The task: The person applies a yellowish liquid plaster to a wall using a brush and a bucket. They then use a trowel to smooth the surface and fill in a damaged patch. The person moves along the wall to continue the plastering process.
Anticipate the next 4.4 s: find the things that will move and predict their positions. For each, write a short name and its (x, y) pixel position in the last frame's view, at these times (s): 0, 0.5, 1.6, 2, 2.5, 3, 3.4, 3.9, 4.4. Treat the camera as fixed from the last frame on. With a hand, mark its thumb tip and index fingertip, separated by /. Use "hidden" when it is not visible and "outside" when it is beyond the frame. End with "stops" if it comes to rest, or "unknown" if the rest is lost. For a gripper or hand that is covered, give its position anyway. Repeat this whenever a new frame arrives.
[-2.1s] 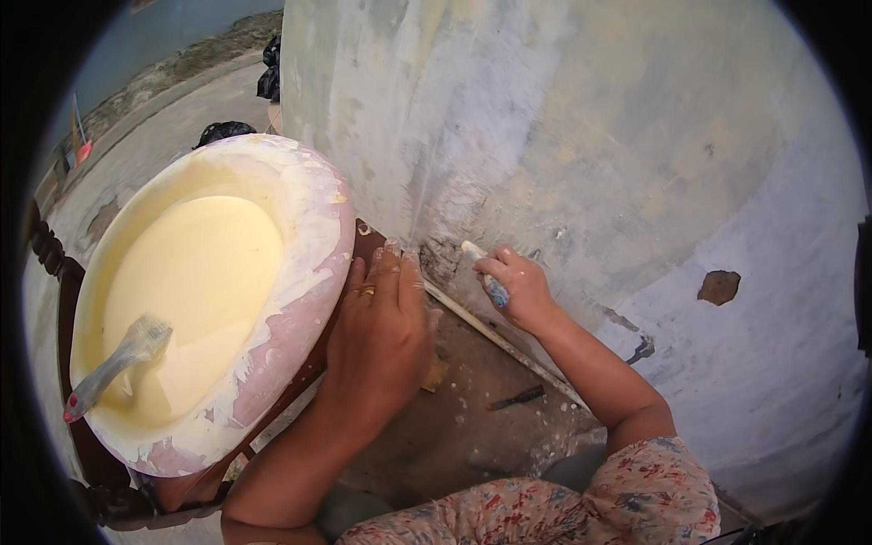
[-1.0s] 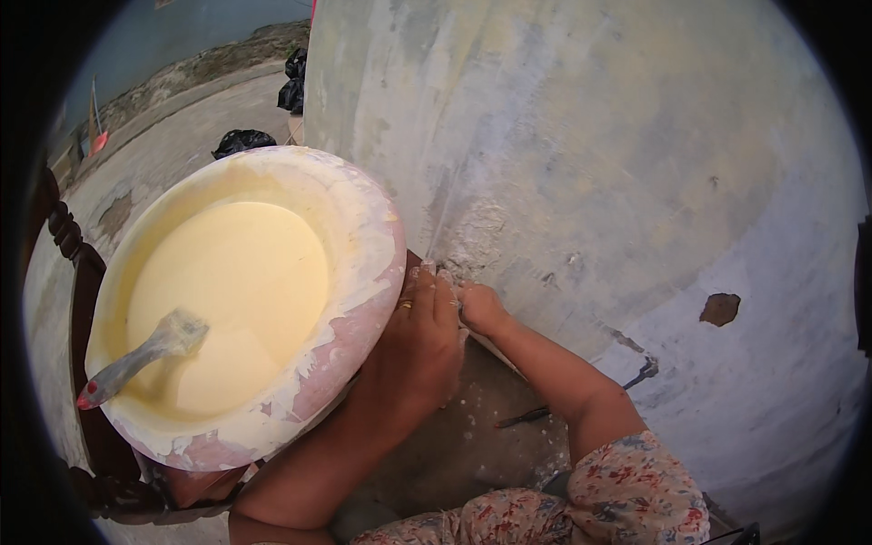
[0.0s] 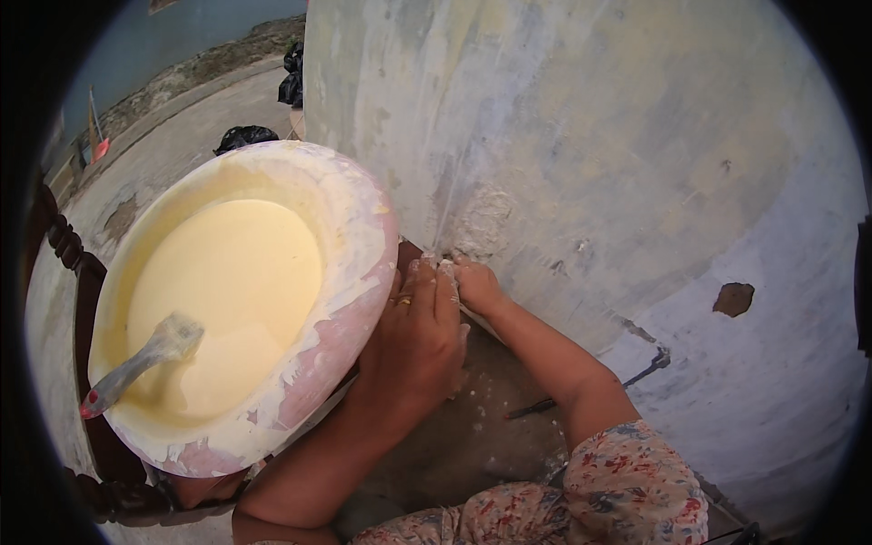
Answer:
blue-handled paintbrush: (451, 270) (551, 85) (266, 142) (302, 96) (392, 120) (412, 141) (566, 108) (588, 68) (540, 105)
right hand: (455, 279)/(447, 271) (551, 100)/(541, 91) (228, 174)/(244, 166) (277, 78)/(288, 92) (392, 79)/(383, 89) (448, 113)/(432, 119) (568, 93)/(570, 94) (577, 76)/(582, 65) (540, 114)/(538, 102)

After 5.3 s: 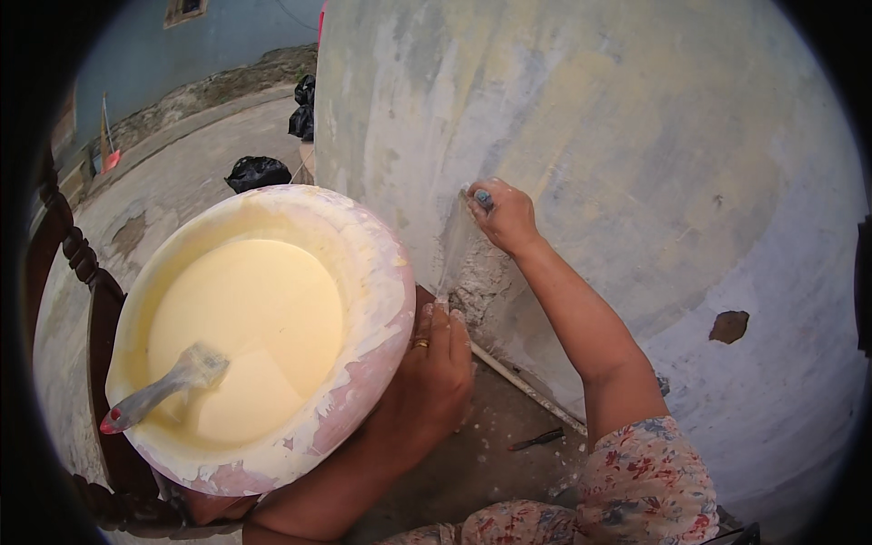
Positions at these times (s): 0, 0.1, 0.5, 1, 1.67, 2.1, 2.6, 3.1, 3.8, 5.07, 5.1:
blue-handled paintbrush: (476, 198) (501, 136) (451, 256) (566, 113) (497, 313) (650, 119) (537, 240) (532, 97) (504, 12) (393, 193) (399, 193)
left hand: (462, 365)/(451, 317) (461, 368)/(446, 317) (470, 367)/(455, 315) (461, 365)/(447, 317) (461, 363)/(448, 313) (460, 367)/(443, 315) (462, 359)/(449, 314) (469, 361)/(456, 319) (455, 360)/(444, 318) (444, 356)/(443, 316) (445, 357)/(444, 316)
right hand: (473, 204)/(472, 192) (500, 148)/(497, 133) (436, 284)/(439, 283) (563, 122)/(558, 108) (510, 321)/(500, 315) (648, 133)/(641, 118) (540, 248)/(532, 240) (529, 115)/(520, 110) (510, 23)/(499, 19) (401, 198)/(400, 196) (400, 206)/(400, 203)

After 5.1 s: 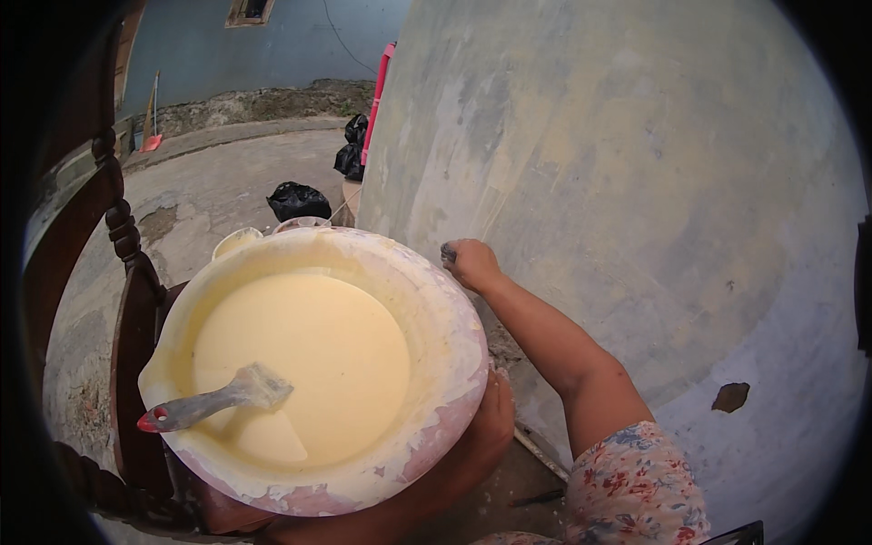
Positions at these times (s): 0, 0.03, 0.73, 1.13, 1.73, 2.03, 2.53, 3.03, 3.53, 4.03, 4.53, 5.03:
blue-handled paintbrush: (448, 253) (453, 254) (536, 202) (551, 247) (565, 346) (622, 339) (698, 355) (783, 306) (784, 272) (795, 287) (721, 359) (660, 401)
right hand: (455, 259)/(454, 257) (453, 266)/(453, 264) (531, 215)/(532, 214) (544, 253)/(545, 242) (565, 366)/(561, 358) (618, 348)/(622, 336) (690, 373)/(692, 358) (784, 297)/(785, 293) (782, 258)/(784, 257) (791, 277)/(793, 276) (713, 363)/(716, 351) (655, 419)/(652, 401)

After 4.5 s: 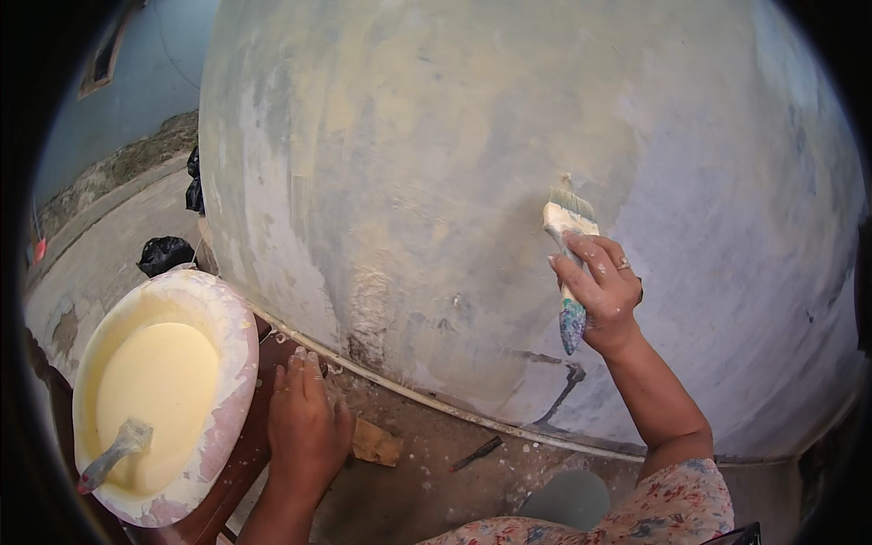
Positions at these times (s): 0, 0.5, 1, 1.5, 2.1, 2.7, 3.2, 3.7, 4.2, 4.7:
blue-handled paintbrush: (572, 262) (527, 326) (659, 138) (553, 315) (515, 271) (468, 354) (454, 398) (501, 392) (524, 394) (516, 394)
left hand: (337, 405)/(310, 360) (340, 406)/(314, 360) (343, 404)/(314, 358) (343, 406)/(315, 360) (331, 403)/(312, 357) (330, 403)/(311, 356) (329, 397)/(317, 351) (402, 405)/(385, 395) (372, 345)/(350, 332) (387, 335)/(359, 319)
right hand: (565, 269)/(560, 255) (531, 346)/(515, 330) (648, 138)/(653, 124) (556, 341)/(544, 325) (512, 290)/(502, 274) (470, 364)/(464, 348) (458, 407)/(449, 395) (495, 394)/(496, 384) (518, 398)/(519, 387) (512, 399)/(513, 389)

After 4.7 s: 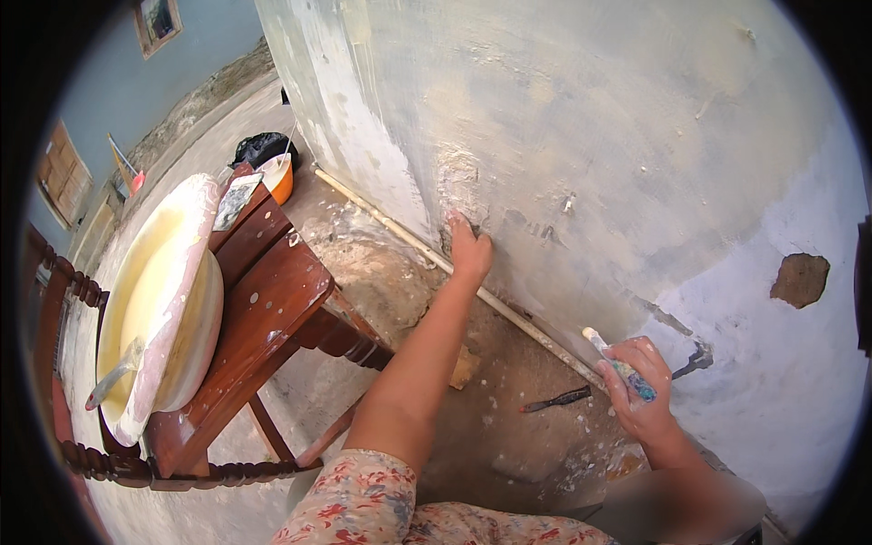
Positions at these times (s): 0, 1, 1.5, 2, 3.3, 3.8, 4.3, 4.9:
blue-handled paintbrush: (614, 362) (573, 346) (468, 277) (461, 176) (388, 85) (377, 88) (367, 92) (406, 166)
left hand: (483, 234)/(453, 210) (479, 271)/(471, 255) (421, 441)/(426, 427) (380, 415)/(372, 394) (385, 410)/(375, 392) stops
right hand: (606, 368)/(612, 356) (568, 350)/(569, 337) (475, 283)/(468, 270) (471, 190)/(445, 173) (395, 98)/(381, 87) (402, 237)/(402, 230) (370, 111)/(360, 104) (422, 216)/(422, 204)

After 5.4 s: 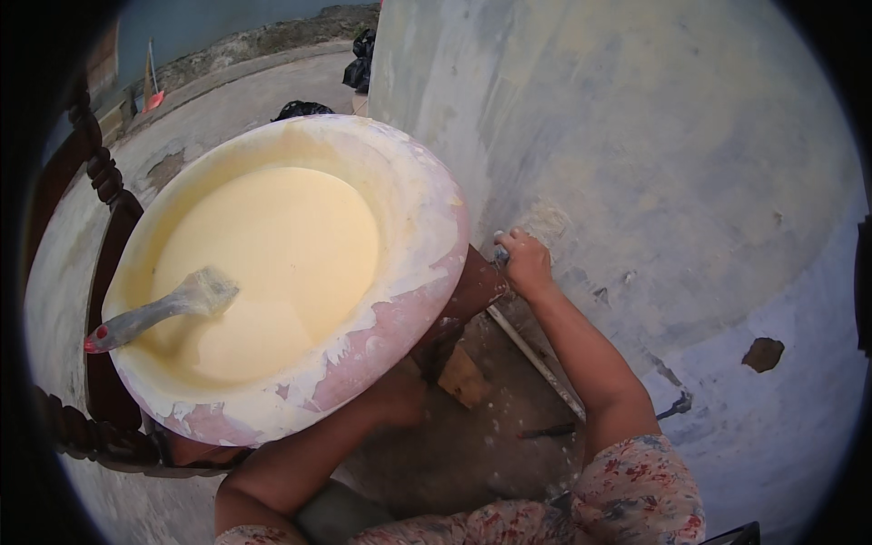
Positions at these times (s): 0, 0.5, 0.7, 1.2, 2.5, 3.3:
blue-handled paintbrush: (501, 249) (495, 289) (493, 303) (509, 285) (460, 64) (428, 64)
left hand: (427, 418)/(413, 400) (427, 421)/(414, 402) (420, 424)/(410, 396) (423, 420)/(411, 388) (434, 417)/(427, 387) (437, 418)/(427, 383)
right hand: (505, 251)/(500, 242) (483, 295)/(473, 286) (499, 308)/(490, 300) (515, 295)/(514, 283) (471, 6)/(470, 13) outside/(450, 18)

